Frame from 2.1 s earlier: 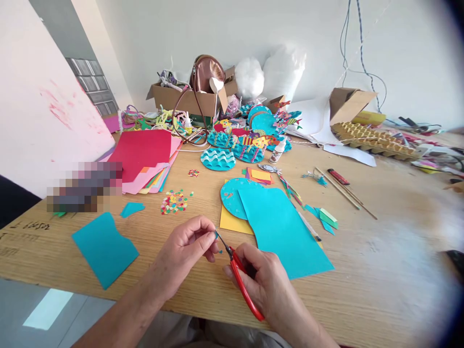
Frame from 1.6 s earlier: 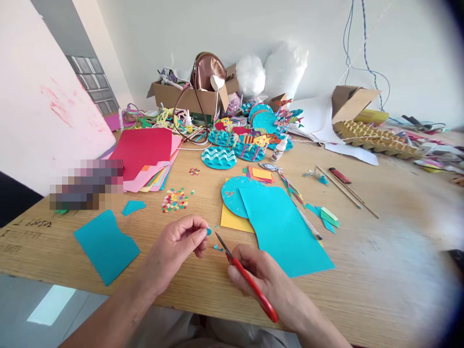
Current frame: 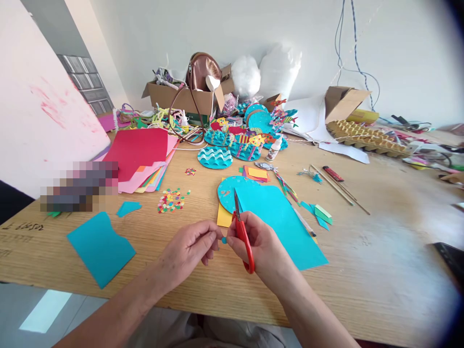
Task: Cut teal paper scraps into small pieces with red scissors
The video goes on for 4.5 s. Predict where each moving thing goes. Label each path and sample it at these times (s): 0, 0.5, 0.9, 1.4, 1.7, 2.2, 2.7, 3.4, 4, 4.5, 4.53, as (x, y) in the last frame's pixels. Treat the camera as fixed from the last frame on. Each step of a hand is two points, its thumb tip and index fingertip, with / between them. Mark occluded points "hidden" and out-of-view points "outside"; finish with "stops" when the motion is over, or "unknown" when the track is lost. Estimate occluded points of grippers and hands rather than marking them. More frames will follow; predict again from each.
red-handled scissors: (242, 235) (241, 256) (236, 260) (235, 259) (235, 258) (236, 260) (237, 262) (238, 264) stops
tiny round teal paper piece: (224, 240) (218, 228) (218, 222) (218, 222) (218, 222) (218, 225) (216, 227) (214, 229) (216, 231) stops
left hand: (221, 233)/(224, 247) (217, 226)/(219, 237) (218, 223)/(221, 233) (219, 223)/(222, 233) (220, 224)/(222, 235) (218, 226)/(221, 234) (216, 226)/(218, 233) (215, 224)/(216, 233) (216, 229)/(219, 238) (219, 231)/(220, 242) (219, 231)/(221, 242)
right hand: (224, 236)/(234, 235) (226, 244)/(237, 255) (223, 249)/(230, 257) (223, 247)/(229, 255) (223, 248)/(230, 256) (226, 253)/(239, 265) (227, 255)/(241, 267) (227, 257)/(242, 271) (225, 261)/(239, 271) (229, 260)/(240, 270) (229, 260)/(240, 270)

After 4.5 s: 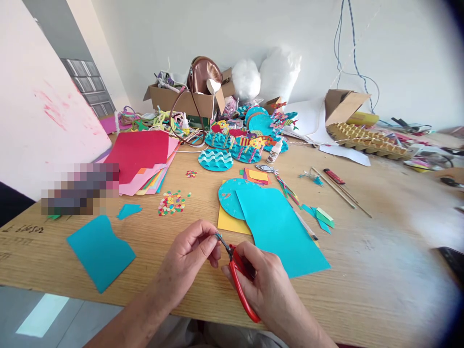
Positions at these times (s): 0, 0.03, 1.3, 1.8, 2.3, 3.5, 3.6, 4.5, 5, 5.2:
red-handled scissors: (238, 271) (238, 271) (238, 274) (246, 266) (255, 230) (256, 232) (257, 233) (239, 235) (241, 269) (234, 271)
tiny round teal paper piece: (218, 236) (218, 236) (205, 234) (180, 210) hidden hidden hidden hidden hidden hidden
angular teal paper scrap: hidden hidden hidden (185, 238) (185, 238) (188, 236) (188, 236) (220, 236) (207, 225) (204, 222)
left hand: (220, 235)/(221, 246) (220, 235)/(221, 246) (205, 235)/(206, 241) (177, 210)/(179, 214) (168, 200)/(169, 208) (182, 236)/(187, 238) (183, 235)/(187, 238) (217, 237)/(219, 231) (209, 225)/(203, 240) (207, 223)/(207, 233)
right hand: (230, 264)/(241, 275) (229, 264)/(241, 275) (224, 268)/(240, 280) (244, 253)/(245, 259) (249, 224)/(249, 225) (249, 227)/(249, 230) (249, 227)/(249, 230) (229, 238)/(231, 236) (224, 256)/(237, 269) (223, 264)/(235, 276)

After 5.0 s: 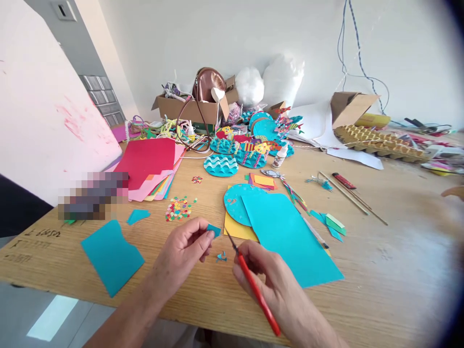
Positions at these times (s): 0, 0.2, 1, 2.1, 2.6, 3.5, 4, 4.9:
red-handled scissors: (249, 276) (241, 278) (235, 273) (234, 276) (226, 280) (224, 250) (232, 245) (241, 273)
angular teal paper scrap: (214, 231) (211, 228) (213, 231) (215, 240) (207, 248) (197, 251) (216, 249) (216, 230)
left hand: (215, 231)/(210, 246) (214, 229)/(214, 239) (215, 234)/(212, 241) (218, 243)/(214, 250) (210, 251)/(204, 261) (202, 255)/(196, 262) (216, 252)/(216, 259) (215, 232)/(218, 245)
right hand: (231, 262)/(244, 276) (230, 271)/(242, 284) (226, 264)/(234, 274) (226, 269)/(237, 282) (220, 276)/(229, 288) (211, 256)/(215, 251) (221, 243)/(224, 239) (229, 267)/(238, 276)

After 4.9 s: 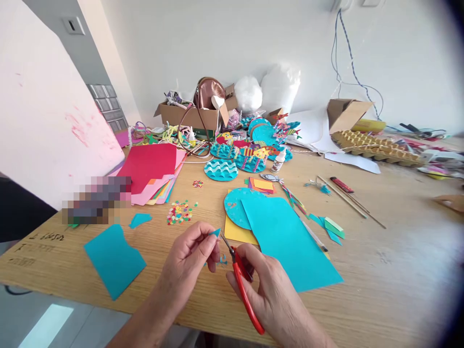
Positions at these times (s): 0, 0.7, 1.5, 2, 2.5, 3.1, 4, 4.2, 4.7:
red-handled scissors: (241, 276) (238, 275) (239, 278) (239, 280) (237, 282) (238, 283) (240, 285) stops
angular teal paper scrap: (217, 233) (222, 238) (221, 242) (218, 244) (218, 244) (219, 246) (218, 249) stops
left hand: (216, 235)/(219, 248) (223, 241)/(223, 255) (220, 242)/(220, 256) (218, 242)/(219, 256) (216, 242)/(217, 254) (219, 248)/(220, 261) stops
right hand: (230, 269)/(238, 278) (230, 264)/(234, 273) (231, 271)/(241, 283) (231, 271)/(241, 284) (230, 275)/(237, 284) (229, 275)/(238, 285) (230, 279)/(244, 289) stops

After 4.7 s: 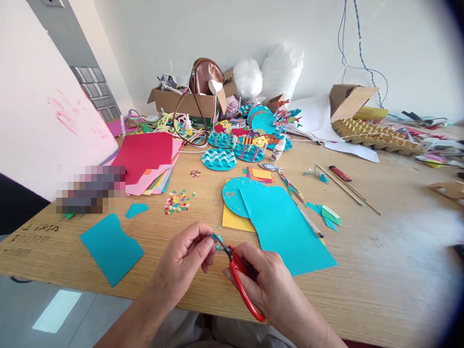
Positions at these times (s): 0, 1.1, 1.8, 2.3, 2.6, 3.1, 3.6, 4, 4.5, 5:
red-handled scissors: (239, 272) (239, 273) (239, 276) (240, 275) (244, 270) (251, 247) (238, 244) (243, 237) (231, 265) (230, 262)
angular teal paper scrap: (215, 238) (216, 240) (213, 239) (210, 235) (212, 235) (216, 239) (223, 243) (220, 238) (212, 229) (214, 230)
right hand: (229, 264)/(243, 277) (227, 267)/(242, 279) (228, 269)/(243, 281) (226, 269)/(243, 280) (222, 265)/(241, 274) (228, 252)/(238, 248) (227, 244)/(231, 241) (221, 241)/(233, 236) (223, 257)/(227, 264) (222, 255)/(223, 261)

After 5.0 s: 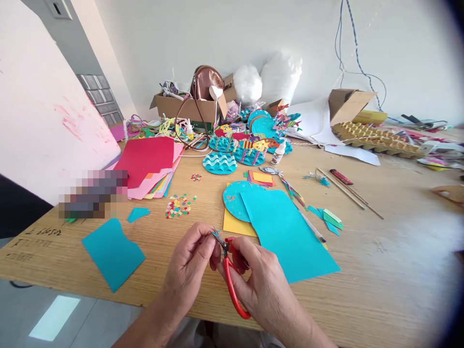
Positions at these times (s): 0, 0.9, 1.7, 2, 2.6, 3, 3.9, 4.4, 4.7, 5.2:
red-handled scissors: (231, 267) (233, 270) (233, 273) (234, 274) (235, 276) (234, 277) (235, 279) (235, 281) (240, 279) (241, 270)
angular teal paper scrap: (215, 234) (214, 237) (211, 238) (211, 238) (211, 239) (212, 240) (214, 243) (211, 245) (204, 240) hidden
left hand: (214, 235)/(219, 247) (212, 237)/(216, 253) (207, 234)/(211, 247) (212, 240)/(215, 250) (208, 237)/(210, 248) (208, 238)/(211, 249) (210, 242)/(215, 252) (208, 242)/(211, 253) (205, 238)/(203, 250) (175, 204)/(176, 210)
right hand: (223, 260)/(224, 266) (224, 264)/(234, 276) (225, 267)/(234, 279) (225, 266)/(236, 280) (225, 267)/(236, 281) (227, 272)/(236, 284) (229, 273)/(239, 287) (228, 275)/(239, 289) (228, 268)/(242, 285) (235, 262)/(242, 275)

